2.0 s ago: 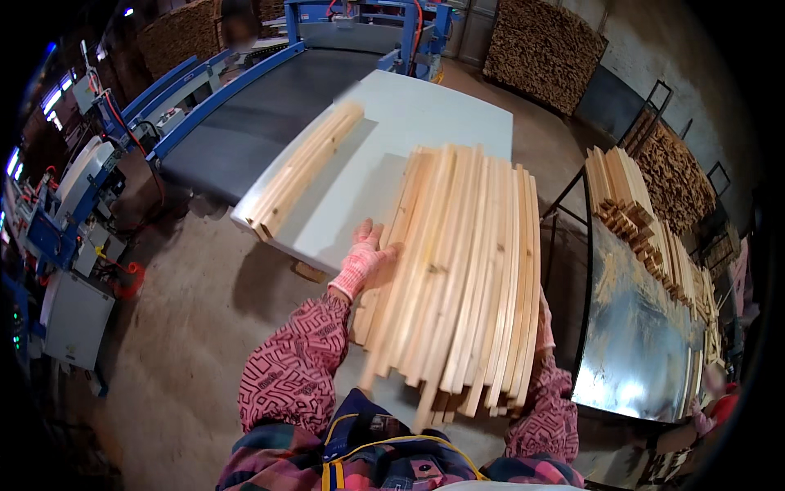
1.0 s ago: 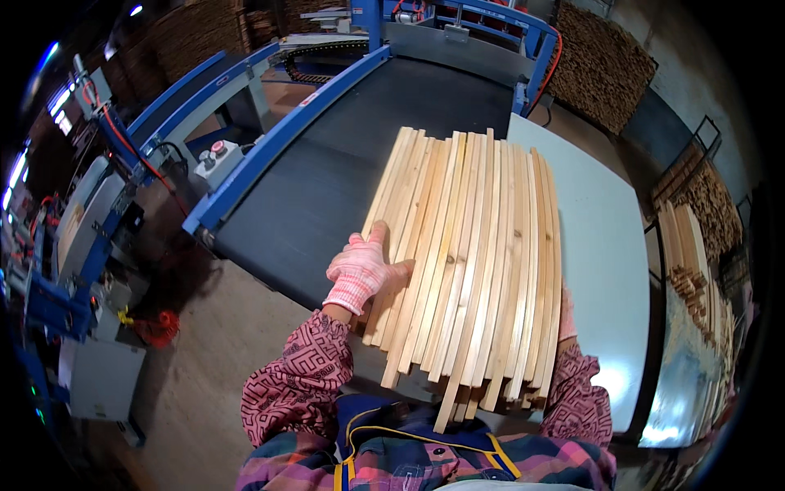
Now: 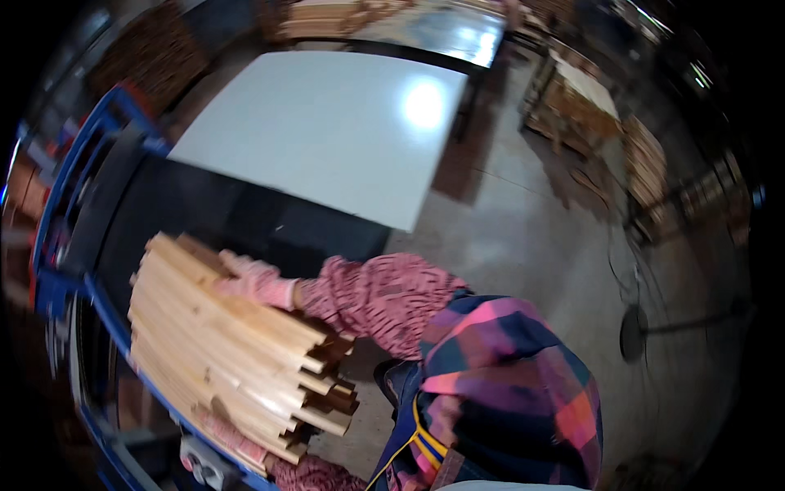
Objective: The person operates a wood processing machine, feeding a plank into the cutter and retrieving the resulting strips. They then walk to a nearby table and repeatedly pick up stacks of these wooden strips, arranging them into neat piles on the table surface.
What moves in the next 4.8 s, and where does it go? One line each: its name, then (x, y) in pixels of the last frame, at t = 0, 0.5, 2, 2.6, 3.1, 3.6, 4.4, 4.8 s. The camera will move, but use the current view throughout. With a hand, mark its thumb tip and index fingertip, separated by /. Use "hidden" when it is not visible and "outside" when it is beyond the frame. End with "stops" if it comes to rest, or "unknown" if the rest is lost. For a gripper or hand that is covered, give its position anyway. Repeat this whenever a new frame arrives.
large stack of wooden strips: (233, 344) (222, 328) (215, 335) (213, 358) (120, 265) stops
narrow bundle of tan wooden strips: hidden hidden (289, 201) (296, 200) (295, 192) (295, 199) (302, 214) (324, 216)
left hand: (198, 410)/(204, 395) (224, 402)/(223, 386) (186, 319)/(164, 315) (188, 378)/(166, 385) (171, 466)/(159, 468) (218, 449)/(194, 456) (386, 344)/(359, 342) (446, 305)/(424, 296)
right hand: (218, 284)/(226, 254) (249, 276)/(221, 264) (301, 212)/(295, 173) (311, 210)/(298, 172) (323, 205)/(309, 164) (314, 212)/(303, 171) (311, 235)/(300, 187) (412, 231)/(416, 180)

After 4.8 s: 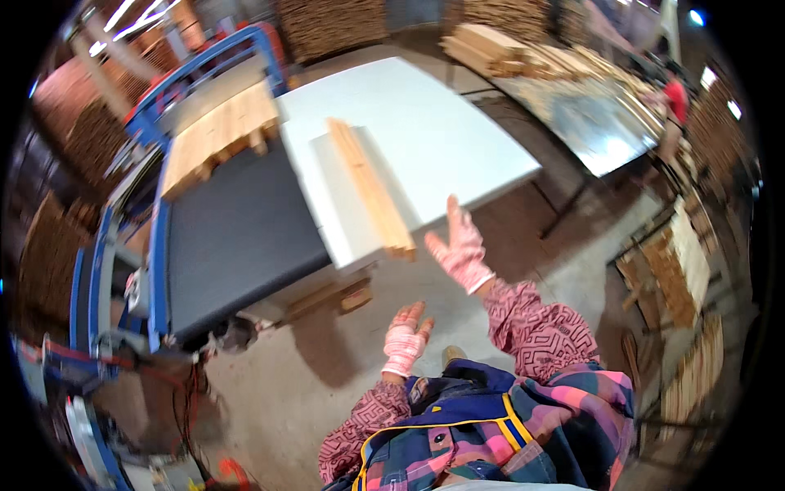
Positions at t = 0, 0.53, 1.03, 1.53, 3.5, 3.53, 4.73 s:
narrow bundle of tan wooden strips: (369, 187) (369, 187) (369, 187) hidden (447, 134) (448, 133) (582, 140)
left hand: (428, 324)/(416, 306) (534, 323)/(526, 315) (506, 305)/(500, 306) (562, 252)/(557, 251) (454, 151)/(425, 150) (455, 151)/(426, 149) (564, 146)/(559, 134)
right hand: (430, 239)/(455, 198) (562, 341)/(565, 336) (583, 328)/(581, 330) (600, 270)/(600, 273) (549, 251)/(545, 251) (549, 253)/(545, 253) (594, 154)/(594, 154)

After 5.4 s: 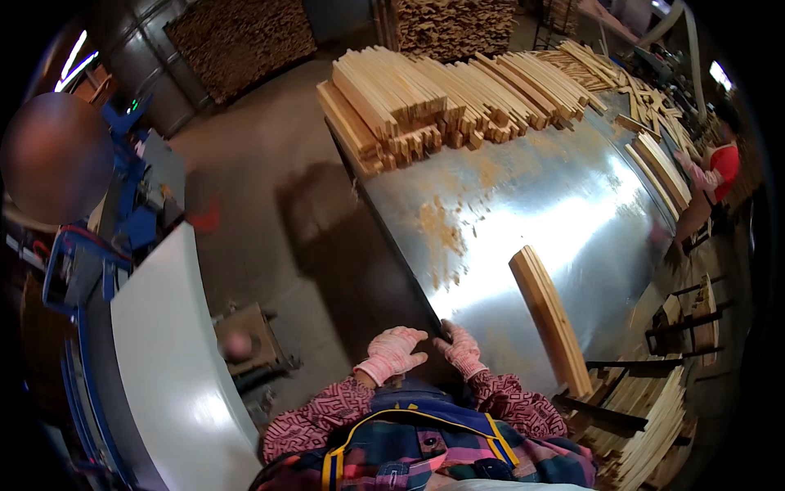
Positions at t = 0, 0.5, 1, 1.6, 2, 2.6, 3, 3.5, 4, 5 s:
left hand: (425, 357)/(422, 336) (324, 278)/(322, 266) (277, 242)/(277, 242) (250, 171)/(246, 173) (278, 125)/(277, 128) (350, 78)/(349, 80) (425, 58)/(427, 64) (481, 40)/(481, 44) (556, 63)/(560, 66) (532, 56)/(544, 63)
right hand: (434, 341)/(445, 319) (363, 274)/(370, 267) (316, 189)/(322, 187) (262, 135)/(264, 134) (278, 91)/(281, 93) (366, 64)/(374, 70) (438, 55)/(450, 60) (502, 75)/(503, 89) (517, 70)/(511, 83) (519, 71)/(514, 79)

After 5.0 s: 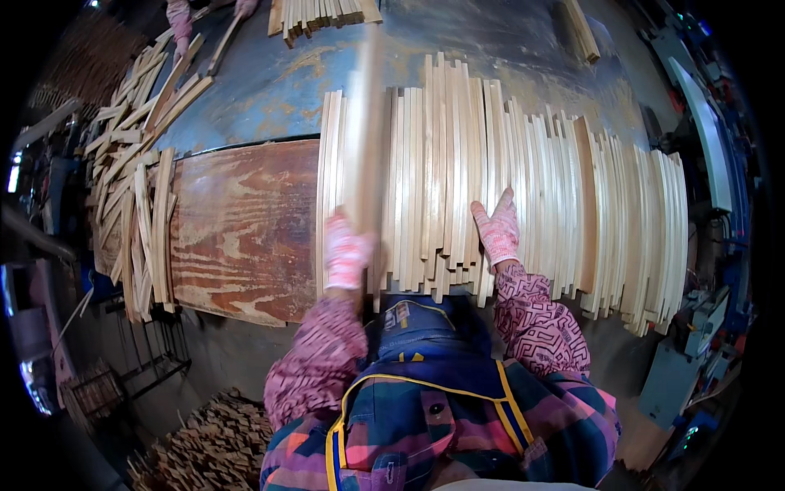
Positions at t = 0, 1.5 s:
left hand: (375, 232)/(344, 215) (330, 217)/(300, 176)

